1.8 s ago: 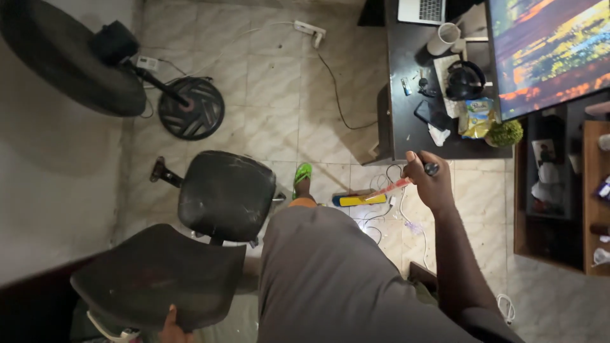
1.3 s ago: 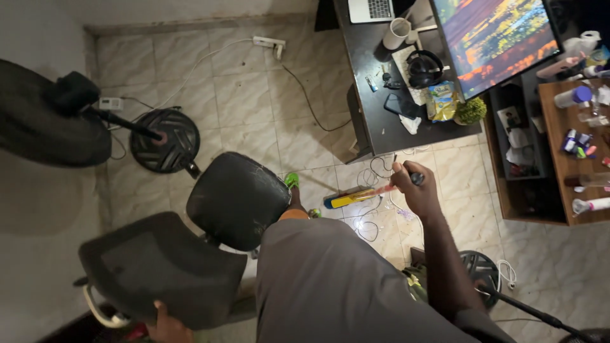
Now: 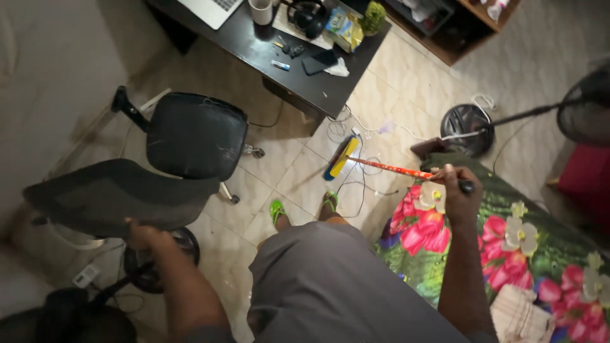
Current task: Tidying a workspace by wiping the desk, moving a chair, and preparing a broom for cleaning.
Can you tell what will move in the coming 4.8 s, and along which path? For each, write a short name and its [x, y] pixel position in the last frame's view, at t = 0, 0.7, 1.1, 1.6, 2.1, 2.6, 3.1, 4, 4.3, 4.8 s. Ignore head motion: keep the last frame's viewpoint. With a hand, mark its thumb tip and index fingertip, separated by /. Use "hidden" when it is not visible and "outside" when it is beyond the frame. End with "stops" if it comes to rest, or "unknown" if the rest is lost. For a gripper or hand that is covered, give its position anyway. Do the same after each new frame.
black office chair: [176, 162] [171, 156] [184, 163] [186, 75] stops
broom with red floral handle: [396, 170] [403, 134] [406, 65] [378, 38] [388, 43] [383, 47] [366, 49] stops
small blue and silver lighter: [280, 65] [280, 65] [280, 65] [280, 65] [280, 65] [280, 65] [280, 65] [272, 51] [274, 50] [278, 47]
bunch of black keys: [293, 50] [293, 50] [293, 50] [293, 50] [293, 50] [293, 50] [287, 35] [232, 42] [208, 45] [216, 92]
left hand: [129, 219]/[129, 224] [130, 204]/[99, 209] [157, 227]/[127, 239] [205, 201]/[178, 202] [206, 121]/[187, 112] [254, 35]/[251, 30] [279, 13]/[283, 8] outside [214, 7]/[211, 11] [235, 69]/[238, 73]
right hand: [449, 167]/[442, 176] [466, 94]/[469, 98] [431, 6]/[431, 10] [377, 24]/[380, 19] [368, 56]/[381, 42] [371, 65]/[384, 46] [311, 113]/[317, 109] [276, 37]/[279, 35] [263, 43]/[263, 41] [303, 78]/[302, 71]

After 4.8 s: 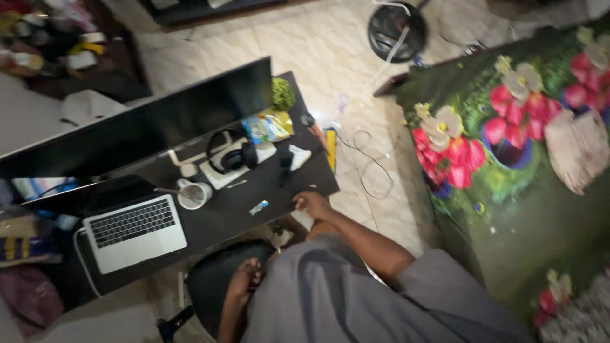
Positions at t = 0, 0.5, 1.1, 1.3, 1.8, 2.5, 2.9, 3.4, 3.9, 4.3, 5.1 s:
black smartphone: [284, 169] [284, 169] [284, 169] [284, 169] [284, 169] [284, 169] [285, 156] [273, 222] [285, 251] [282, 258] [289, 260]
small blue and silver lighter: [258, 207] [262, 213] [278, 201] [287, 197] [309, 194] hidden hidden hidden hidden hidden hidden
left hand: [253, 263]/[257, 262] [268, 212]/[256, 209] [284, 200]/[280, 206] [287, 194]/[291, 200] [307, 187]/[311, 190] [283, 172]/[271, 168] [293, 171]/[280, 170] [290, 220]/[288, 221] [296, 244]/[296, 243] [293, 256]/[291, 252] [300, 256]/[297, 250]
right hand: [302, 206]/[295, 201] [355, 201]/[353, 201] [358, 194]/[356, 196] [328, 191]/[327, 197] [316, 192]/[324, 199] [364, 180]/[361, 185] [361, 185]/[362, 193] [319, 211]/[317, 212] [289, 194]/[287, 188] [289, 203]/[290, 192] [308, 237]/[310, 241]

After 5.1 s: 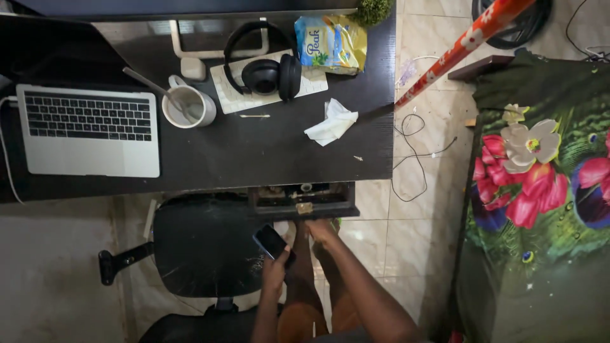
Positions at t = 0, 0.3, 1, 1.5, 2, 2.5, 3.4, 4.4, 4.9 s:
black smartphone: [272, 243] [278, 245] [286, 197] [271, 237] [290, 264] [305, 235] [284, 254] [281, 275] [305, 293]
white tissue: [332, 123] [332, 123] [332, 123] [340, 126] [366, 162] [363, 160] [260, 160] [216, 144] [332, 109]
left hand: [289, 246]/[287, 237] [295, 247]/[290, 235] [292, 196]/[298, 191] [290, 243]/[290, 247] [305, 275]/[302, 269] [320, 251]/[321, 241] [296, 267]/[298, 265] [287, 291]/[289, 279] [311, 314]/[312, 300]
right hand: [304, 221]/[305, 227] [316, 214]/[309, 225] [354, 206]/[348, 206] [350, 134]/[356, 127] [374, 168]/[371, 160] [374, 167]/[374, 159] [268, 182]/[270, 182] [203, 182]/[196, 176] [323, 149]/[322, 138]

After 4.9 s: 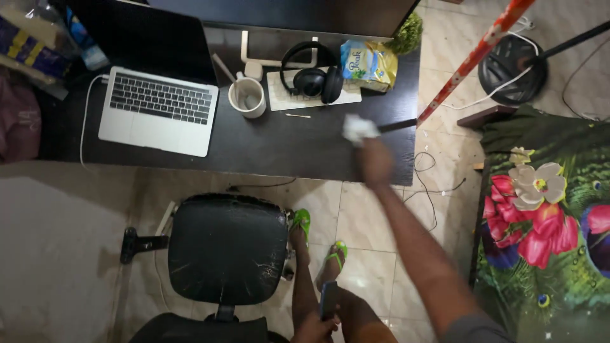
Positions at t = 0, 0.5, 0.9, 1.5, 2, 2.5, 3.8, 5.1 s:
broom with red floral handle: [457, 76] [457, 76] [457, 76] [457, 76] [457, 76] [457, 76] [446, 102] [473, 147]
black smartphone: [329, 300] [301, 287] [316, 282] [309, 259] [297, 180] [319, 166] [326, 151] [326, 151]
white tissue: [359, 129] [278, 124] [409, 128] [389, 156] [331, 176] [431, 157] [495, 140] [455, 45]
left hand: [337, 320]/[336, 308] [308, 305]/[307, 293] [322, 300]/[323, 288] [317, 276]/[320, 267] [312, 198]/[307, 194] [326, 172]/[311, 165] [461, 98]/[450, 95] [466, 170]/[469, 162]
right hand: [364, 147]/[364, 137] [287, 139]/[281, 130] [413, 139]/[414, 129] [394, 175]/[394, 169] [353, 192]/[346, 181] [441, 169]/[441, 164] [507, 145]/[508, 136] [466, 50]/[463, 41]

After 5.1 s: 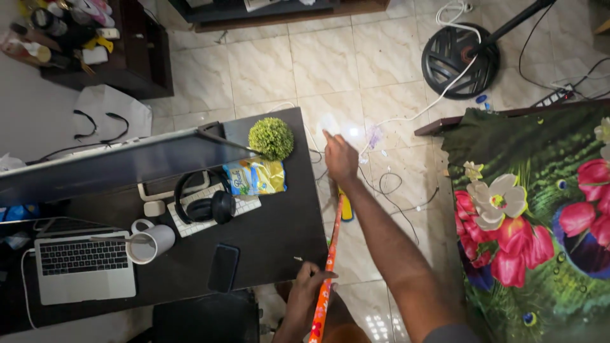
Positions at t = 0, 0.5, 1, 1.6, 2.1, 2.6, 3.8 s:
white tissue: [329, 129] [307, 165] [291, 184] [259, 193] [291, 168] [300, 158] [314, 142]
blue and yellow Peak milk pouch: [254, 176] [254, 176] [262, 175] [276, 265] [284, 260] [294, 262] [280, 237]
left hand: [333, 285]/[333, 278] [259, 199]/[242, 193] [264, 182]/[247, 186] [273, 274]/[270, 270] [276, 271]/[274, 267] [286, 272]/[285, 268] [275, 247]/[273, 239]
right hand: [328, 144]/[325, 133] [310, 180]/[305, 167] [291, 189]/[288, 177] [272, 207]/[262, 192] [301, 187]/[293, 172] [304, 167]/[303, 160] [320, 155]/[318, 143]

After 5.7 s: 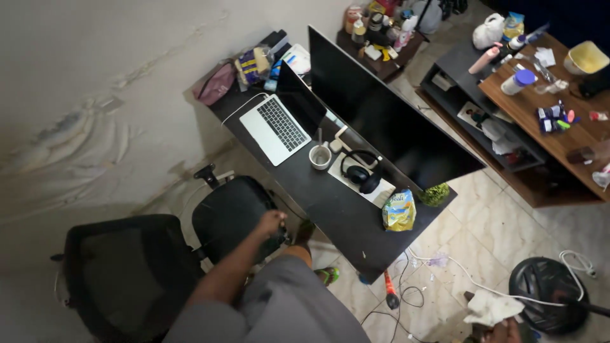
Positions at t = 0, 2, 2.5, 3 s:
black office chair: [191, 248] [191, 248] [191, 248] [209, 257]
white tissue: [492, 308] [329, 192] [287, 230] [275, 262]
silver laptop: [284, 122] [254, 127] stops
left hand: [285, 213]/[287, 217] [269, 147]/[256, 148] [229, 234]/[227, 233] [154, 322]/[131, 334]
right hand: [522, 307]/[517, 294] [333, 201]/[333, 189] [297, 241]/[300, 228] [282, 267]/[280, 253]

